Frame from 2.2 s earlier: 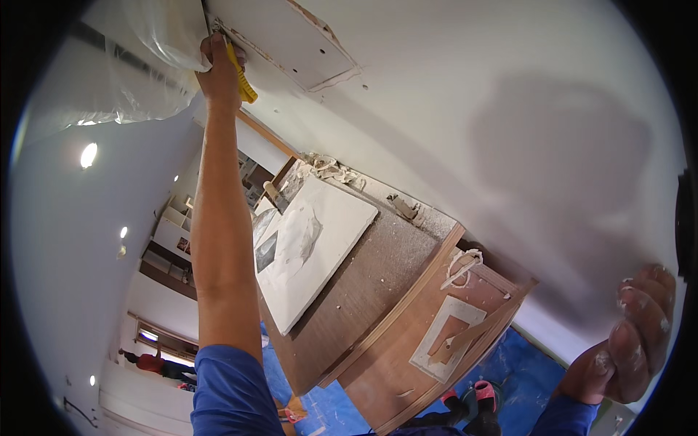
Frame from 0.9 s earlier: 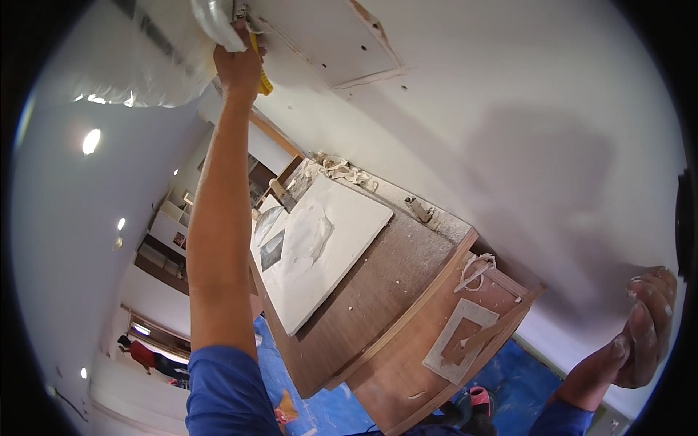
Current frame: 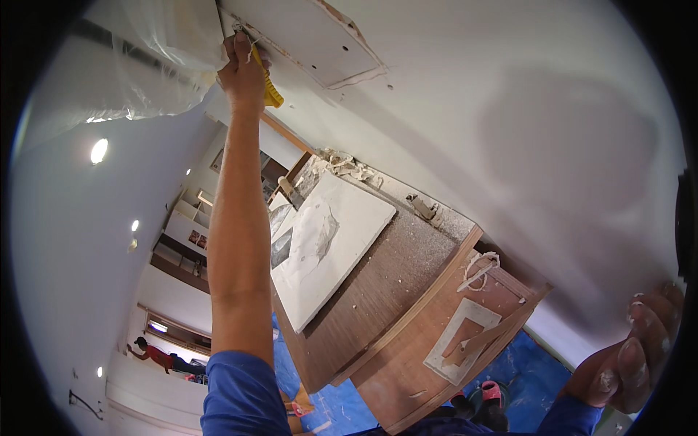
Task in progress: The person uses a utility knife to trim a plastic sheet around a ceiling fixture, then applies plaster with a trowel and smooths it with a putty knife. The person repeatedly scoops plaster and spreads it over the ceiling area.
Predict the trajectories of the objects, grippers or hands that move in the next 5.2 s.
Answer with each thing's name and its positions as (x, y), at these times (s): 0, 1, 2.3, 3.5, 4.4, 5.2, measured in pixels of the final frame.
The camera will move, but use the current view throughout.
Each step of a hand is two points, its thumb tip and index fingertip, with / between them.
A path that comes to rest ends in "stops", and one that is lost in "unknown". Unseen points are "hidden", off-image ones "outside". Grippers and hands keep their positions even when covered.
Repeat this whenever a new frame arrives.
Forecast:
yellow utility knife: (260, 68) (260, 65) (293, 99) (291, 88) (270, 71) (314, 111)
left hand: (242, 36)/(254, 43) (239, 32)/(252, 38) (286, 89)/(296, 96) (275, 56)/(287, 66) (250, 35)/(266, 45) (316, 94)/(321, 104)
right hand: (599, 400)/(629, 346) (612, 379)/(633, 329) (621, 365)/(633, 316) (607, 379)/(627, 320) (612, 369)/(628, 318) (620, 368)/(637, 326)

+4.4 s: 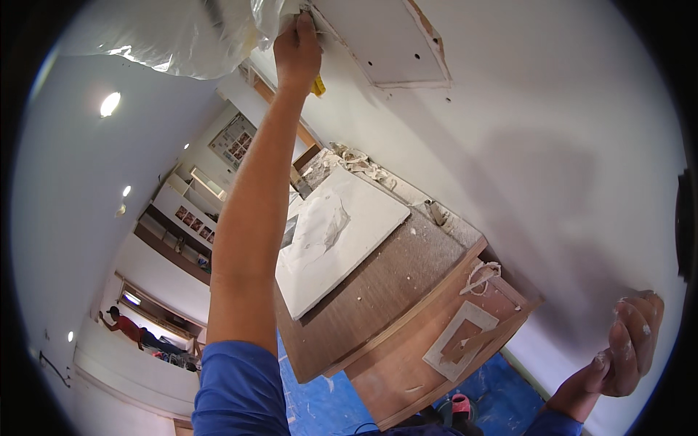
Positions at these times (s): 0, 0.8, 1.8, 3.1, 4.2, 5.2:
yellow utility knife: (314, 57) (348, 104) (349, 83) (354, 80) (360, 81) (344, 111)
left hand: (305, 17)/(315, 31) (354, 89)/(356, 99) (354, 75)/(354, 81) (356, 74)/(357, 80) (363, 81)/(361, 90) (360, 88)/(354, 98)
right hand: (601, 361)/(615, 318) (607, 363)/(622, 327) (609, 355)/(619, 309) (614, 337)/(625, 297) (613, 331)/(626, 293) (614, 317)/(623, 286)

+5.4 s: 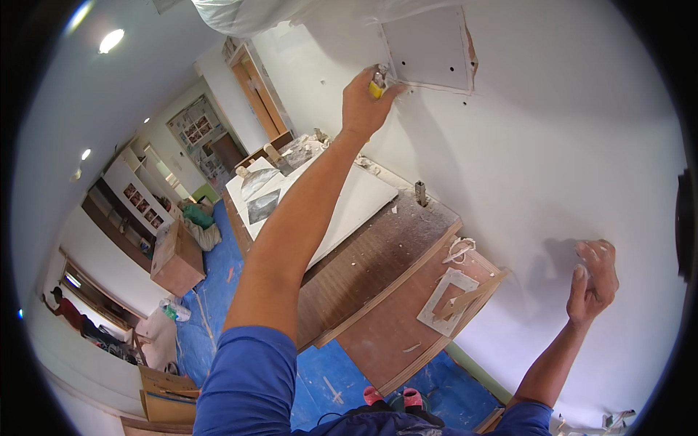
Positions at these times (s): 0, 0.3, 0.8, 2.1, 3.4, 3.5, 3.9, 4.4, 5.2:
yellow utility knife: (375, 89) (381, 94) (377, 96) (350, 80) (419, 61) (410, 66) (358, 39) (349, 20) (341, 13)
left hand: (403, 84)/(381, 76) (391, 92)/(386, 83) (403, 96)/(384, 96) (362, 25)/(368, 36) outside outside outside outside (297, 8)/outside
right hand: (579, 263)/(581, 243) (576, 263)/(580, 242) (571, 265)/(576, 245) (568, 263)/(572, 247) (411, 64)/(411, 52) (403, 64)/(400, 55) (361, 33)/(355, 38) (345, 20)/(350, 19) (335, 8)/(342, 6)

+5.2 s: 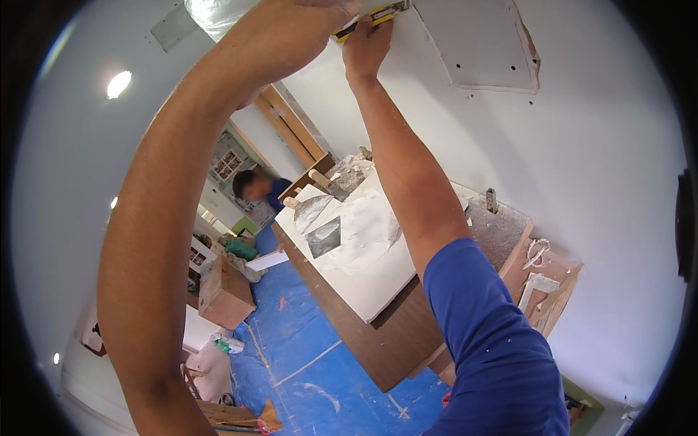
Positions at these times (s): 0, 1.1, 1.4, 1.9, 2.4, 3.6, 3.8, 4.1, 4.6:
yellow utility knife: (372, 21) (371, 18) (372, 27) (439, 48) (452, 75) (399, 21) (411, 24) (450, 29) (453, 43)
left hand: (367, 7)/outside outside outside outside (427, 61)/(450, 57) (406, 15)/(386, 18) (420, 27)/(400, 19) (457, 43)/(442, 29) (455, 58)/(452, 31)
right hand: (366, 16)/(370, 14) (361, 11)/(369, 6) (363, 27)/(369, 26) (443, 55)/(438, 36) (454, 83)/(458, 58) outside outside (479, 12)/outside (477, 16)/(470, 5)

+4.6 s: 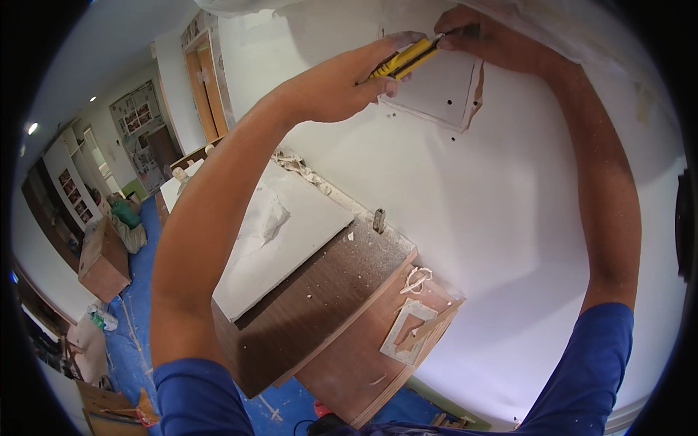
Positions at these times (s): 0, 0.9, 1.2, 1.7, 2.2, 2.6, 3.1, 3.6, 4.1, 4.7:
yellow utility knife: (404, 60) (360, 18) (363, 25) (361, 14) (358, 14) (355, 15) (351, 21) (350, 22) (348, 23) (355, 60)
left hand: (398, 74)/(409, 50) (345, 24)/(346, 14) (351, 36)/(346, 14) (342, 30)/(345, 5) (345, 25)/(346, 4) (340, 22)/(345, 2) (337, 24)/(344, 2) (349, 23)/(355, 2) (346, 24)/(344, 16) (345, 29)/(362, 35)
right hand: (443, 46)/(442, 34) (455, 2)/outside (455, 3)/outside (452, 2)/outside (457, 2)/outside (454, 6)/outside (458, 5)/outside (457, 8)/outside (462, 6)/outside (449, 19)/outside

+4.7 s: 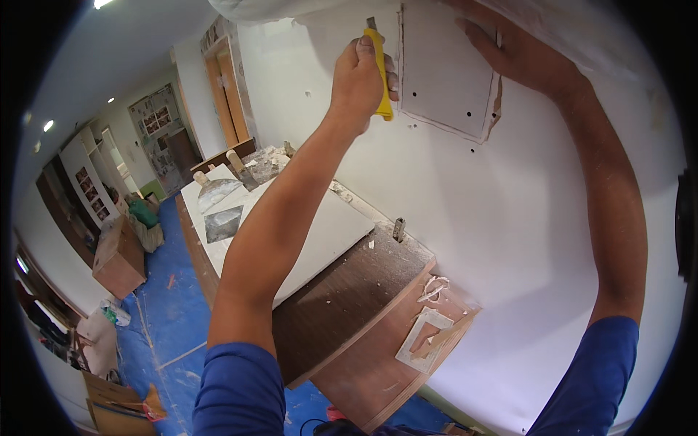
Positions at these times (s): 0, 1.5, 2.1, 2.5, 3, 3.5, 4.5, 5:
yellow utility knife: (377, 70) (444, 74) (441, 40) (425, 27) (429, 34) (420, 14) (598, 230) (593, 230)
left hand: (368, 40)/(384, 45) (386, 45)/(392, 59) outside outside outside outside (439, 21)/(410, 8) (420, 41)/(399, 11)
right hand: (468, 30)/outside (470, 98)/(462, 66) (468, 54)/(439, 28) (453, 39)/(434, 15) (448, 45)/(428, 23) (447, 33)/(427, 10) (599, 248)/(606, 220) (592, 247)/(599, 226)

